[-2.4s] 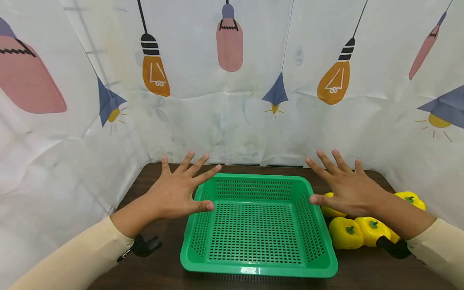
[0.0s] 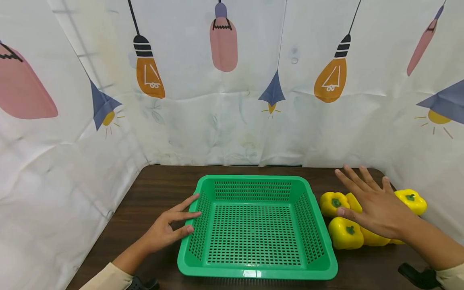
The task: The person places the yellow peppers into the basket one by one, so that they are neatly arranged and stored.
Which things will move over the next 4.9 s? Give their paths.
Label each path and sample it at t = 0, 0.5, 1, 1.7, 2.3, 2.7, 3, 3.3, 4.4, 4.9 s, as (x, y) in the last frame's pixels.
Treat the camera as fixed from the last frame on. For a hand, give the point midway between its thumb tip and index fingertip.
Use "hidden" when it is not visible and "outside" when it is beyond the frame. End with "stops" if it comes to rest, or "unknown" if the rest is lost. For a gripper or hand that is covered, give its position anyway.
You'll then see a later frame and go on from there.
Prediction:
yellow bell pepper: (397, 241) (397, 241) (397, 241) (397, 241) (397, 241) (397, 241) (398, 226) (398, 227) (404, 221) (404, 208)

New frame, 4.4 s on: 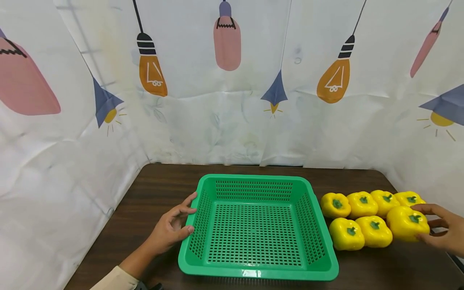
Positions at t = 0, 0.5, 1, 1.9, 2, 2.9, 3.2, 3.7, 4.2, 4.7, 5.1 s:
yellow bell pepper: (407, 223) (406, 210) (399, 201) (370, 189) (365, 188) (340, 183) (329, 181) (314, 181) (301, 178) (292, 178) (282, 180)
right hand: (413, 223) (411, 211) (400, 201) (370, 190) (365, 189) (337, 185) (328, 183) (311, 182) (299, 179) (288, 178) (280, 180)

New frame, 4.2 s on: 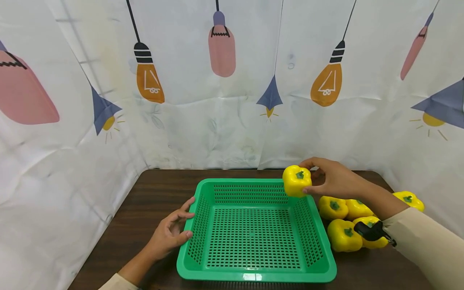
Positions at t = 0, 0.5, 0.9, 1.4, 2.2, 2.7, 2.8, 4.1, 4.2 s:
yellow bell pepper: (297, 181) (287, 181) (279, 183) (271, 184) (259, 186) (251, 189) (251, 190) (234, 198) (233, 198)
right hand: (295, 182) (285, 181) (277, 183) (268, 184) (255, 186) (248, 189) (246, 189) (229, 198) (228, 199)

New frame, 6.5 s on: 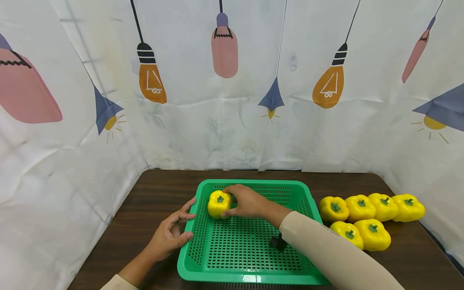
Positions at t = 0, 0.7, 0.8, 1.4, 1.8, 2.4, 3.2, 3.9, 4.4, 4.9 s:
right hand: (214, 206) (228, 196) (231, 194) (261, 189) (282, 188) (315, 191) (347, 203) (369, 218) (374, 228) (372, 233)

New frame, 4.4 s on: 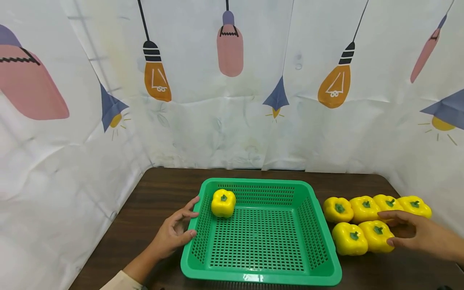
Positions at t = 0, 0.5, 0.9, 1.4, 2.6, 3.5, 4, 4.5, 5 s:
yellow bell pepper: (377, 236) (378, 237) (380, 239) (384, 226) (364, 203) (337, 198) (325, 197) (310, 199) (297, 200)
right hand: (380, 231) (377, 235) (381, 238) (387, 225) (364, 200) (335, 196) (323, 195) (305, 195) (292, 197)

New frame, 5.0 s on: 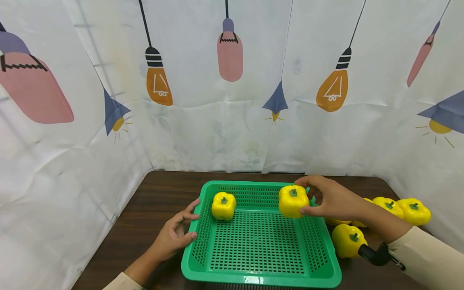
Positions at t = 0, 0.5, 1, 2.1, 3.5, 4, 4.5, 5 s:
yellow bell pepper: (294, 201) (281, 204) (271, 205) (250, 212) (231, 222) (226, 225) (223, 225) (221, 227)
right hand: (291, 199) (279, 202) (268, 203) (247, 210) (226, 222) (221, 224) (218, 226) (216, 227)

